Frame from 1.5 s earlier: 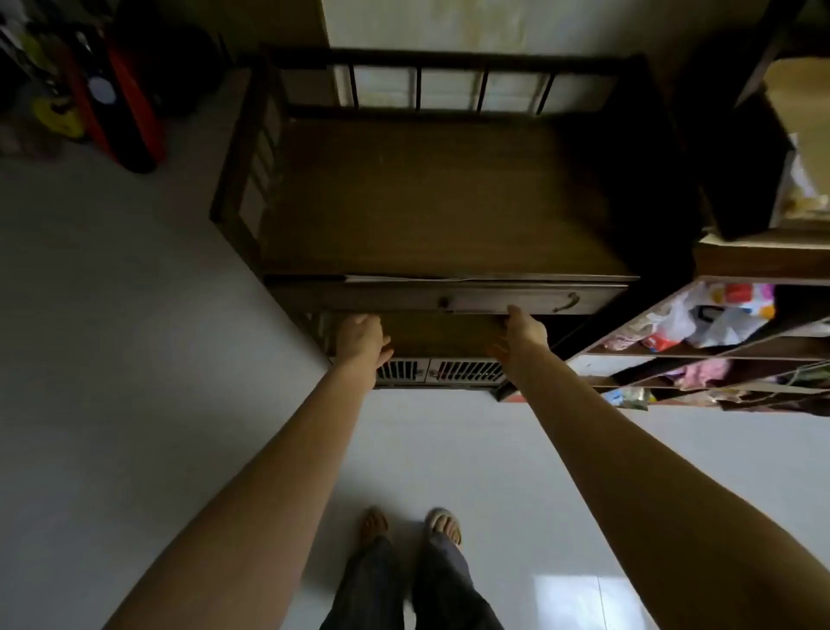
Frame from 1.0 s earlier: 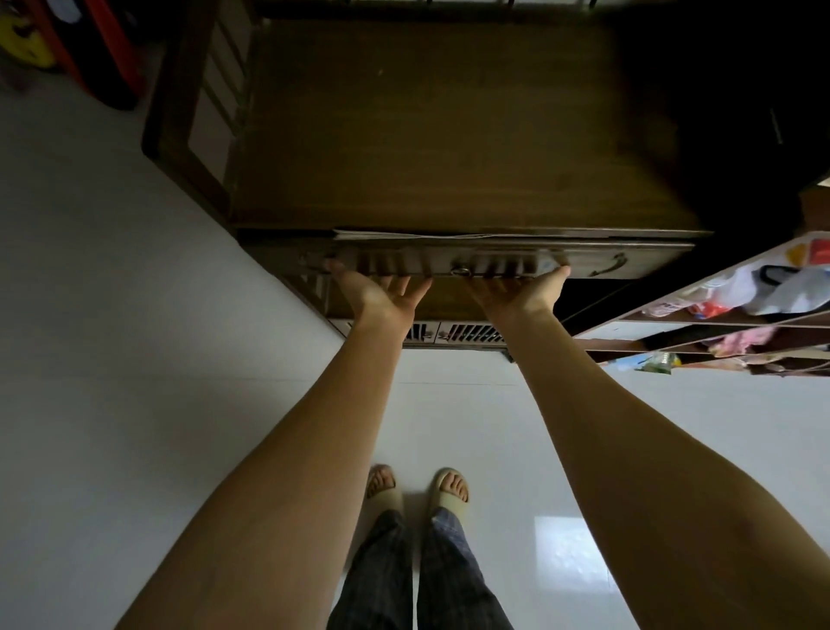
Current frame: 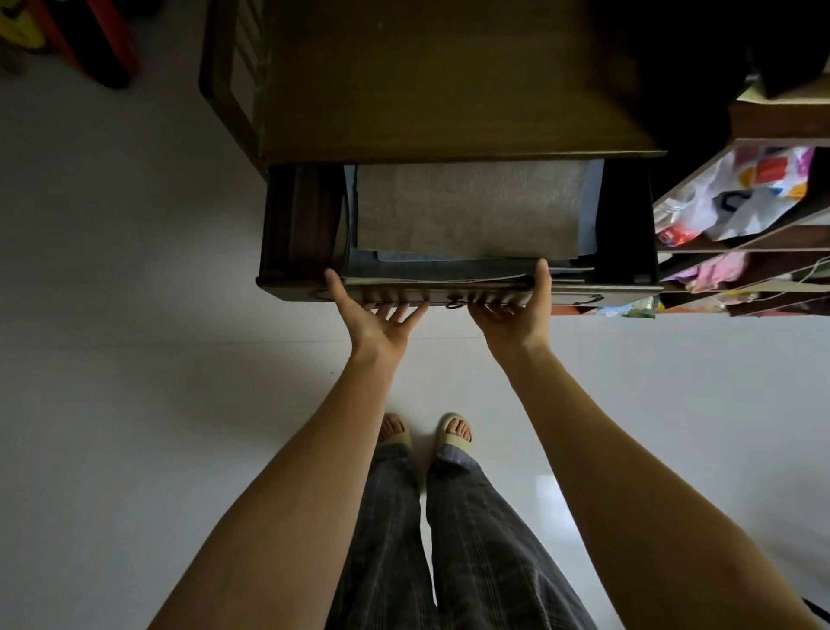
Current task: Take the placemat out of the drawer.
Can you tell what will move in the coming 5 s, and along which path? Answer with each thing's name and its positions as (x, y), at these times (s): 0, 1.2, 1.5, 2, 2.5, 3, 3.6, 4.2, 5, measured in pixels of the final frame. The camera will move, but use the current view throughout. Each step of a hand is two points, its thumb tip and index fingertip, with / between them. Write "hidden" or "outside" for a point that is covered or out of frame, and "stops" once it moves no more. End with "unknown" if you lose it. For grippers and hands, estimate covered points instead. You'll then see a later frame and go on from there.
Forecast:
dark wooden drawer: (460, 234) (475, 255) stops
stack of brown and blue-gray placemats: (469, 218) (469, 218) (465, 211) (463, 206) (473, 200) (486, 208) (443, 185) (468, 196) outside
left hand: (341, 269)/(378, 284) (338, 234)/(331, 248) (368, 220)/(347, 242) (380, 221)/(350, 239) (379, 200)/(367, 213) (382, 205)/(379, 214) (375, 190)/(372, 192) (336, 215)/(351, 246) outside
right hand: (533, 262)/(505, 277) (406, 282)/(410, 238) (403, 289)/(413, 246) (399, 292)/(408, 244) (387, 288)/(408, 192) (426, 272)/(427, 206) (444, 202)/(430, 182) (458, 220)/(456, 194) outside

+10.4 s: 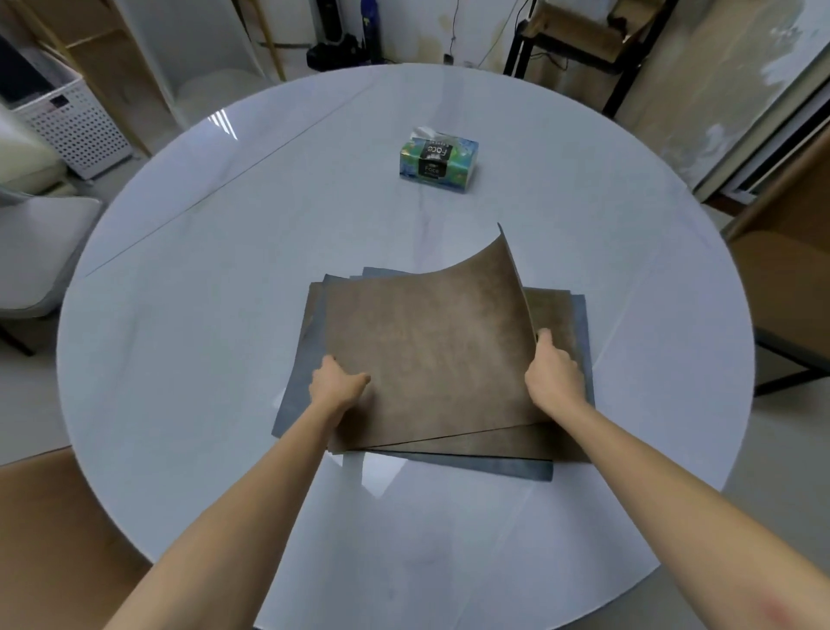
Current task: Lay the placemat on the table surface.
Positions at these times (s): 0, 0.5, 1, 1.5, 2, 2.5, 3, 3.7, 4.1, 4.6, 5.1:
brown leather placemat: (434, 353) (426, 362) (416, 366) (444, 384) (604, 413) (804, 370) (724, 249) (680, 226) (675, 217) (651, 209) (656, 211)
left hand: (367, 373)/(334, 362) (343, 373)/(317, 359) (350, 413)/(330, 403) (361, 423)/(369, 417) (499, 398)/(510, 404) (720, 359)/(710, 361) (664, 257)/(653, 256) (673, 275)/(645, 276) (704, 289)/(670, 287) (680, 279)/(660, 285) (684, 284)/(658, 288)
right hand: (545, 364)/(540, 334) (551, 389)/(537, 353) (524, 375)/(508, 342) (554, 403)/(529, 367) (744, 437)/(705, 396) outside (810, 218)/(776, 202) (711, 166)/(676, 166) (686, 190)/(660, 187) (691, 220)/(659, 204) (694, 229)/(661, 208)

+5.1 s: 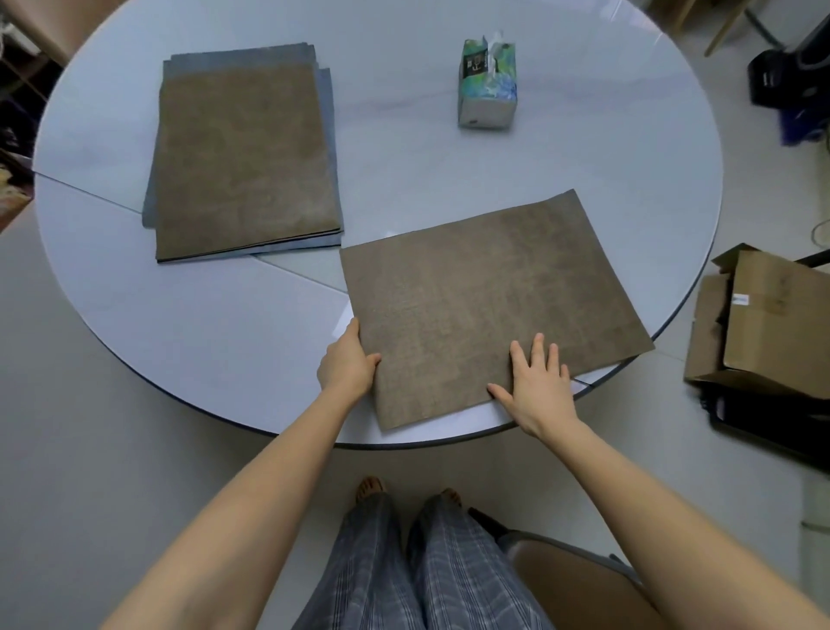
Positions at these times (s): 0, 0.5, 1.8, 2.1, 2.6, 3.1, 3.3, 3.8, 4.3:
brown leather placemat: (486, 309) (476, 317) (458, 314) (463, 317) (464, 310) (480, 305) (480, 303) (478, 303) (474, 307)
left hand: (378, 349)/(366, 320) (364, 357)/(355, 334) (385, 405)/(351, 319) (419, 341)/(404, 282) (566, 379)/(558, 288) (566, 376)/(557, 283) (567, 371)/(555, 279) (561, 368)/(556, 279) (509, 298)/(480, 224)
right hand: (489, 378)/(517, 337) (476, 390)/(506, 350) (473, 392)/(502, 349) (510, 356)/(532, 335) (599, 301)/(611, 294) (610, 292)/(604, 291) (609, 286)/(603, 284) (590, 336)/(593, 300) (526, 240)/(533, 210)

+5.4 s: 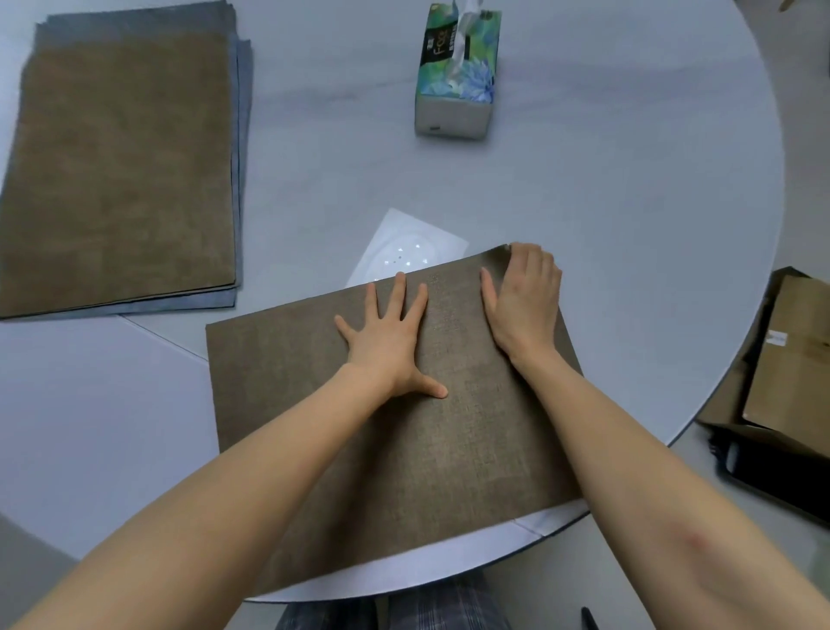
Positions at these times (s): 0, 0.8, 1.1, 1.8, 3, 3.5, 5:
brown leather placemat: (123, 171) (123, 171) (123, 171) (123, 171) (123, 171) (139, 165) (279, 225)
left hand: (449, 393)/(422, 281) (450, 392)/(424, 281) (442, 386)/(419, 285) (235, 383)/(238, 323) (139, 388)/(146, 341) (37, 309)/(39, 233) outside/(20, 205)
right hand: (488, 267)/(512, 252) (488, 287)/(510, 242) (481, 296)/(501, 252) (276, 372)/(300, 325) (188, 529)/(214, 488) (99, 307)/(119, 270) (201, 254)/(215, 297)

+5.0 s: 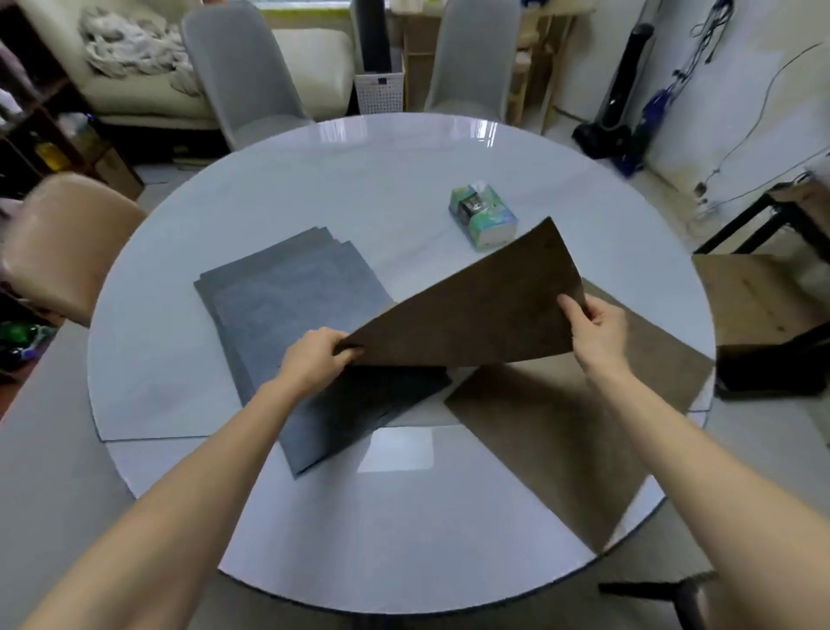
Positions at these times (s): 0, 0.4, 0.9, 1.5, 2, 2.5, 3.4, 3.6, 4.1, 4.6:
brown leather placemat: (486, 309) (664, 307) (662, 240) (683, 225) (633, 240) (596, 249) (580, 248) stops
left hand: (359, 348)/(359, 354) (617, 276)/(599, 280) (636, 200)/(618, 205) (690, 173)/(669, 189) (623, 187)/(611, 205) (567, 210)/(561, 224) (615, 196)/(577, 211) (615, 196)/(577, 211) (622, 196)/(582, 211) (624, 196)/(588, 210)
right hand: (561, 294)/(556, 319) outside outside (809, 152)/(803, 161) (699, 137)/(694, 146) (598, 150)/(594, 156) (572, 173)/(574, 173) (568, 176)/(572, 175) (570, 174)/(580, 169) (583, 171)/(569, 166)

